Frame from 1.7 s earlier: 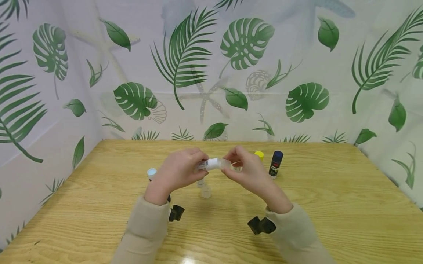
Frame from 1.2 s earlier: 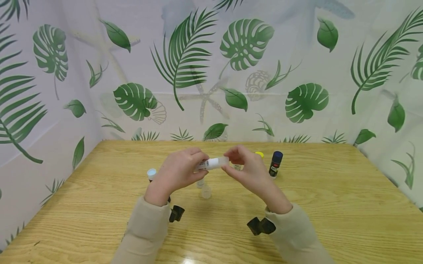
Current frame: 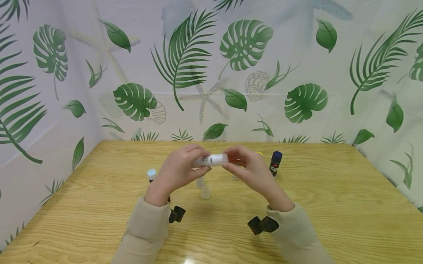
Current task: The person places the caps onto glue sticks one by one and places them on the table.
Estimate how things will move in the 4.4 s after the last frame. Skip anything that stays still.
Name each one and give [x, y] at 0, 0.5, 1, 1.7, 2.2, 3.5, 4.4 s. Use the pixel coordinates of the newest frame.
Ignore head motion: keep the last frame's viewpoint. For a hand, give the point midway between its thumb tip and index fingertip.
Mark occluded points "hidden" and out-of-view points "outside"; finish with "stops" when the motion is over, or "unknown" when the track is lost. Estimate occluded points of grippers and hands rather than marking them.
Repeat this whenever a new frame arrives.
white glue stick: [208, 161] [208, 155] [210, 154] [211, 154] [213, 155] [220, 159] [216, 154]
translucent glue stick cap: [224, 158] [231, 152] [234, 151] [235, 152] [236, 153] [232, 148] [223, 140]
left hand: [216, 160] [214, 156] [216, 155] [218, 156] [219, 157] [227, 163] [217, 154]
right hand: [228, 158] [235, 151] [239, 150] [239, 151] [240, 152] [237, 145] [227, 141]

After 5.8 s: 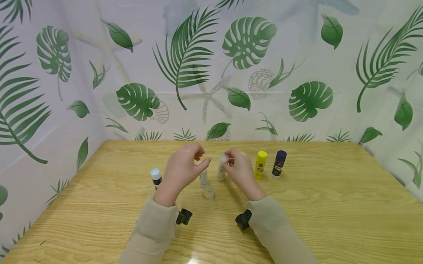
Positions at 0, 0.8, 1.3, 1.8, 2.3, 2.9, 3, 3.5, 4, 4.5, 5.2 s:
white glue stick: [204, 178] [204, 178] [204, 178] [203, 174] [201, 172] [199, 149] [199, 149] [196, 148] [201, 151] [203, 153] [205, 152]
translucent glue stick cap: [210, 192] [210, 192] [210, 192] [210, 192] [210, 192] [210, 192] [210, 192] [210, 192] [210, 192] [212, 196] [220, 169]
left hand: [213, 156] [213, 158] [211, 157] [212, 169] [210, 168] [208, 149] [207, 148] [204, 147] [208, 150] stops
right hand: [229, 157] [228, 156] [233, 151] [235, 150] [234, 150] [232, 152] [231, 153] [220, 165] [215, 184] [217, 191] [225, 167]

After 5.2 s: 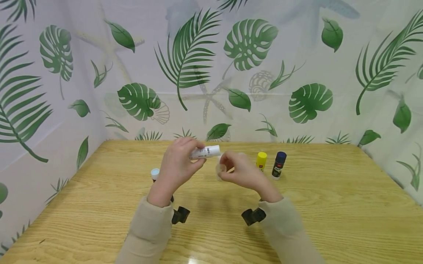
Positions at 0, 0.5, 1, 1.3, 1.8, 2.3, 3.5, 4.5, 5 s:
white glue stick: [206, 153] [207, 153] [209, 154] [209, 155] [211, 155] [211, 157] [216, 158] [208, 152] [206, 152]
translucent glue stick cap: [221, 169] [226, 159] [226, 153] [226, 152] [224, 153] [225, 154] [227, 148] [215, 143] [212, 144]
left hand: [211, 153] [213, 154] [214, 155] [214, 155] [216, 157] [218, 157] [224, 157] [217, 152] [215, 152]
right hand: [225, 168] [228, 155] [231, 152] [231, 152] [231, 153] [230, 153] [232, 145] [250, 154] [254, 158]

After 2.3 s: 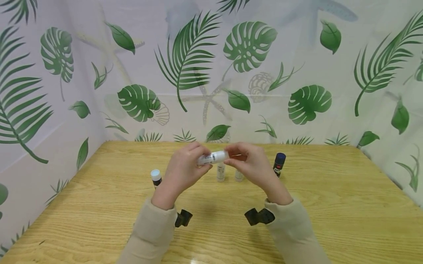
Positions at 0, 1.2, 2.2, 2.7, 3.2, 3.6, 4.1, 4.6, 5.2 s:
white glue stick: [211, 158] [216, 159] [208, 153] [206, 153] [201, 143] [203, 148] [206, 161] [203, 171] [202, 171]
translucent glue stick cap: [224, 155] [227, 149] [215, 144] [211, 145] [203, 133] [203, 138] [206, 151] [202, 159] [202, 159]
left hand: [217, 159] [223, 158] [216, 153] [215, 154] [210, 141] [212, 147] [214, 157] [212, 163] [211, 164]
right hand: [230, 154] [232, 146] [249, 155] [253, 159] [251, 161] [249, 162] [248, 165] [247, 168] [245, 170]

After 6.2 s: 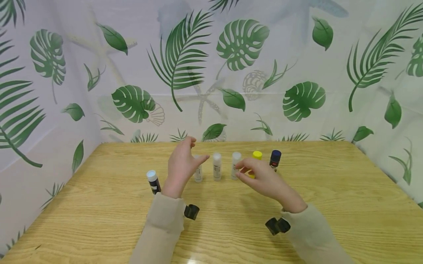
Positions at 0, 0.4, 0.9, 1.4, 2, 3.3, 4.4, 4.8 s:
dark blue glue stick: [154, 183] [154, 183] [154, 183] [154, 183] [154, 183] [148, 156] [131, 157] [139, 161]
left hand: [210, 147] [210, 145] [194, 152] [168, 157] [166, 176] [160, 157] [147, 156] [154, 161]
right hand: [240, 169] [240, 170] [239, 169] [238, 170] [237, 171] [236, 173] [178, 176] [174, 190]

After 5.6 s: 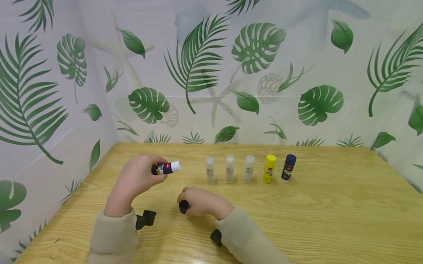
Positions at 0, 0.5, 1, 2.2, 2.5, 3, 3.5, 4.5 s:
dark blue glue stick: [165, 169] [167, 169] [169, 170] [175, 173] [176, 172] [178, 172] [182, 171] [187, 166]
dark blue glue stick cap: [184, 207] [188, 194] [193, 175] [191, 170] [190, 170] [191, 168] [195, 166] [191, 157]
left hand: [177, 168] [179, 168] [181, 169] [186, 172] [187, 172] [190, 170] [195, 169] [199, 164]
right hand: [191, 202] [192, 187] [200, 170] [202, 166] [200, 167] [202, 164] [206, 161] [208, 155]

